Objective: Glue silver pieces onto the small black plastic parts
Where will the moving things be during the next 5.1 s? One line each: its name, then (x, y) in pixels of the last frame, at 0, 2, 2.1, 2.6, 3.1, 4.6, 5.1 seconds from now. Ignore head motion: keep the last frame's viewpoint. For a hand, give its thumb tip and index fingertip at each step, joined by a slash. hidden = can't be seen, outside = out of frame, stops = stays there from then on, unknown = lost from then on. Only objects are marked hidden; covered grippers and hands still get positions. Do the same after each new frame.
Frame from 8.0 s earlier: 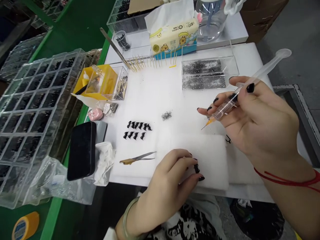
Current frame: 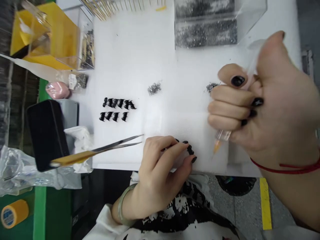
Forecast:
clear glue syringe with orange tip: (239, 93) (180, 57) stops
metal tweezers with yellow end: (96, 152) (266, 56) (261, 54) (285, 37) (264, 59) hidden (260, 66)
small black plastic part: (190, 149) (212, 153) (226, 155) (207, 147) stops
left hand: (183, 152)/(188, 147) (199, 157)/(218, 147) (212, 165)/(230, 148) (194, 161)/(211, 141) (197, 159)/(209, 141) (193, 160)/(213, 143) (192, 162)/(212, 143)
right hand: (288, 22)/(241, 83) (227, 97)/(223, 96) (226, 98)/(223, 97) (237, 80)/(235, 72) (239, 87)/(238, 82) unknown

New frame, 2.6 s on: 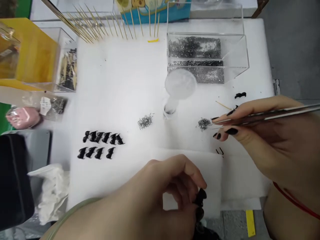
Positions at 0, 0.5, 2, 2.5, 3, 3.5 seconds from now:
metal tweezers with yellow end: (267, 117) (248, 118) hidden (246, 126) (246, 123) (247, 119)
left hand: (187, 213)/(204, 193) (190, 211)/(202, 193) (186, 211)/(206, 199) (185, 212)/(204, 198) (184, 212)/(204, 202) (186, 212)/(204, 201)

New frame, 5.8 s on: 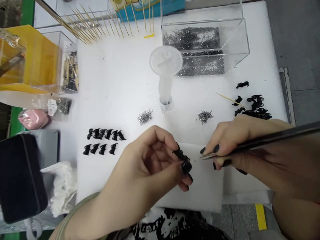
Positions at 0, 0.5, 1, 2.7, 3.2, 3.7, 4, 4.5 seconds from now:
metal tweezers with yellow end: (260, 141) hidden hidden hidden (236, 153) (230, 153) (234, 154) (230, 156)
small black plastic part: (182, 156) (189, 167) (188, 169) (177, 147) stops
left hand: (189, 162)/(176, 155) (192, 172)/(186, 163) (193, 174)/(188, 166) (185, 148)/(176, 138) (188, 148)/(176, 146) (188, 148)/(176, 146) stops

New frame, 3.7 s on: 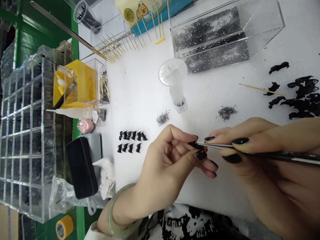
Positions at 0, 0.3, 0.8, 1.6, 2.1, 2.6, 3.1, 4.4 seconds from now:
metal tweezers with yellow end: (262, 153) (267, 155) (263, 157) (260, 159) (255, 159) (254, 143) (253, 136) (257, 127)
right hand: (227, 153)/(235, 152) (207, 162)/(228, 150) (221, 154)/(228, 160) unknown

